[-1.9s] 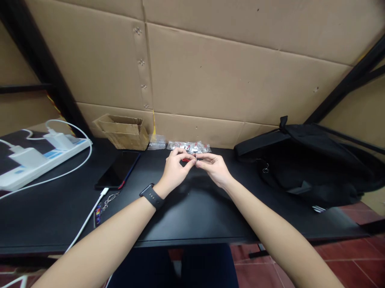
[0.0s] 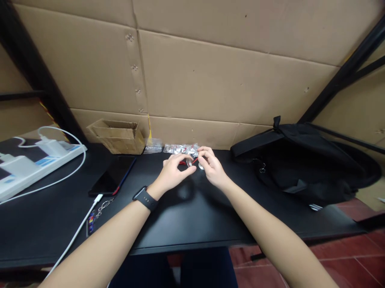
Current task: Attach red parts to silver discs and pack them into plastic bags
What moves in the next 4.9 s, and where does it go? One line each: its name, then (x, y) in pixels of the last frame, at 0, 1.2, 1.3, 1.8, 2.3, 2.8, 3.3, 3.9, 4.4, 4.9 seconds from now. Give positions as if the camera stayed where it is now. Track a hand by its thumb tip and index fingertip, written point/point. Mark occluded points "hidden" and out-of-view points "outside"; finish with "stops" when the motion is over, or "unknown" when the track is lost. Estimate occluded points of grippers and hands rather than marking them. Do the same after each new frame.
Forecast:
silver disc: (189, 162) (190, 180) stops
silver disc: hidden (203, 165) (203, 165) (202, 164) (195, 159) (190, 160) (190, 161) (191, 162) (187, 170) (182, 178)
small red part: (194, 161) (194, 178) (194, 178) (194, 178) (194, 178) (194, 178) (194, 178) (194, 178) hidden hidden
left hand: (194, 168)/(193, 162) (177, 170)/(185, 166) (177, 168)/(184, 164) (182, 166)/(181, 168) (186, 162)/(188, 163) (187, 161)/(190, 161) (188, 162)/(190, 162) (188, 162)/(196, 155) (186, 168)/(191, 169) (184, 172)/(184, 178)
right hand: (200, 157)/(199, 162) (203, 169)/(201, 163) (204, 169)/(202, 163) (202, 168)/(203, 161) (196, 164)/(198, 157) (193, 170)/(194, 160) (192, 169)/(195, 163) (193, 165)/(193, 167) (192, 176)/(191, 170) (191, 180)/(188, 181)

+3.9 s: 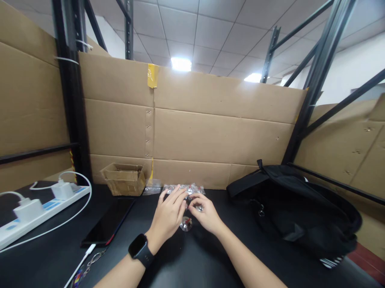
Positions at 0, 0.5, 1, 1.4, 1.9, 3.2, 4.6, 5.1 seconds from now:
silver disc: (186, 224) (186, 224) (185, 226) (185, 219) (187, 206) (194, 204) (200, 228) (193, 227)
silver disc: (187, 202) (183, 212) (178, 221) (178, 215) (184, 205) (194, 202) (200, 226) (192, 226)
clear plastic bag: hidden hidden hidden hidden hidden (160, 189) (186, 217) (189, 222)
left hand: (184, 203)/(191, 195) (182, 209)/(187, 211) (180, 214)/(180, 221) (177, 210)/(177, 214) (184, 204)/(184, 207) (159, 194)/(161, 188) (194, 257)/(203, 242) (190, 259)/(200, 245)
right hand: (189, 206)/(189, 209) (187, 219)/(187, 212) (187, 224)/(184, 225) (190, 217)/(189, 219) (188, 203)/(189, 206) (193, 205)/(193, 193) (208, 233)/(195, 223) (200, 229)/(193, 213)

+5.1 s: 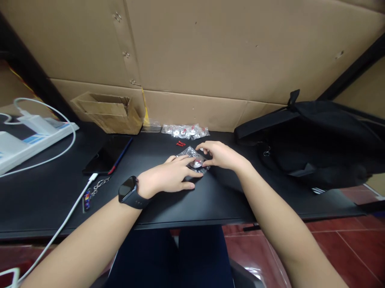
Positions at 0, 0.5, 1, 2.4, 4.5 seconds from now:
silver disc: (197, 163) (190, 156) (191, 154) hidden hidden
silver disc: (196, 162) (190, 155) (190, 154) hidden hidden
left hand: (193, 186)/(203, 177) (184, 182)/(194, 179) (185, 162)/(184, 158) (184, 155)/(185, 155) (178, 153)/(182, 154)
right hand: (203, 165)/(197, 151) (194, 155)/(191, 140) (200, 160)/(198, 155) (196, 154)/(194, 155) (202, 145)/(183, 126)

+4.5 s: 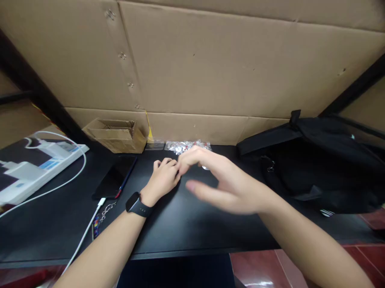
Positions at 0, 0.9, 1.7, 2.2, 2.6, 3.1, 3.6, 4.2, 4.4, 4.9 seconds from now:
silver disc: hidden (205, 169) (189, 169) (188, 167) (191, 168) (190, 170) (188, 175) (191, 185) stops
small red part: hidden (186, 174) (187, 166) (187, 167) (189, 168) (190, 171) (193, 175) (195, 183) stops
left hand: (179, 174)/(184, 174) (185, 172)/(185, 173) (187, 168)/(187, 167) (187, 168)/(188, 168) (189, 169)/(189, 168) (188, 171)/(190, 172) (190, 181)/(192, 175) (183, 173)/(191, 169) (183, 170)/(185, 168) (185, 169)/(186, 169)
right hand: (198, 191)/(180, 175) (206, 173)/(207, 162) (190, 176)/(192, 165) (187, 178)/(193, 169) (192, 172)/(192, 172) (193, 173)/(192, 176) (194, 175)/(195, 177) (204, 174)/(202, 164) (205, 173)/(203, 166) (210, 181)/(205, 173)

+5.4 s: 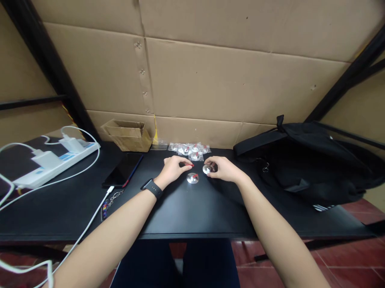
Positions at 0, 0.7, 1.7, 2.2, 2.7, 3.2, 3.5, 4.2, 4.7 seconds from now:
silver disc: (192, 178) (192, 178) (192, 178) (192, 173) (194, 165) (193, 167) (187, 182) (186, 186) (191, 181)
silver disc: (207, 169) (193, 161) (192, 166) (190, 167) (191, 164) (192, 165) (195, 172) stops
small red part: (196, 176) (196, 176) (196, 176) (196, 176) (196, 176) (196, 176) (196, 176) (184, 180) (188, 176)
small red part: (190, 165) (192, 161) (196, 165) hidden hidden hidden (197, 173) hidden hidden
clear plastic bag: (160, 146) (160, 146) (160, 146) (160, 146) (160, 146) (160, 146) (161, 147) (168, 158) (169, 161)
left hand: (192, 166)/(192, 166) (193, 162)/(195, 161) (196, 168)/(196, 167) (188, 161)/(187, 163) (192, 162)/(191, 162) (185, 155)/(186, 157) (164, 155)/(164, 151) (174, 169)/(171, 168) (174, 172)/(172, 170)
right hand: (210, 175)/(204, 166) (194, 170)/(195, 156) (198, 161)/(197, 166) (197, 169)/(197, 172) (194, 166)/(196, 167) (195, 162)/(192, 159) (196, 167)/(195, 167) (186, 188)/(183, 181) (192, 181)/(190, 180)

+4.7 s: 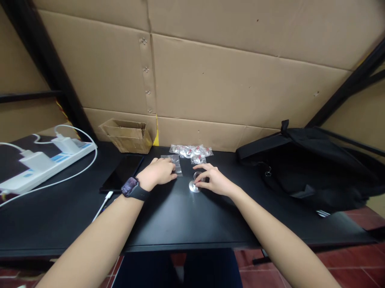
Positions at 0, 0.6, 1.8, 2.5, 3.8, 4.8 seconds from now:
silver disc: (194, 186) (202, 169) (212, 170) (209, 176) (197, 169) (198, 167)
silver disc: (198, 176) (198, 176) (214, 173) (211, 178) (198, 170) (200, 168)
clear plastic bag: (172, 164) (184, 169) (193, 172) (196, 173) (200, 177) (196, 170)
left hand: (176, 176)/(174, 174) (186, 178)/(185, 180) (193, 193)/(199, 181) (198, 194)/(206, 188) (189, 187)/(199, 191) (192, 168)/(188, 176)
right hand: (196, 186)/(194, 185) (207, 170)/(206, 172) (213, 177)/(206, 168) (210, 184)/(205, 178) (198, 175)/(197, 165) (202, 173)/(200, 176)

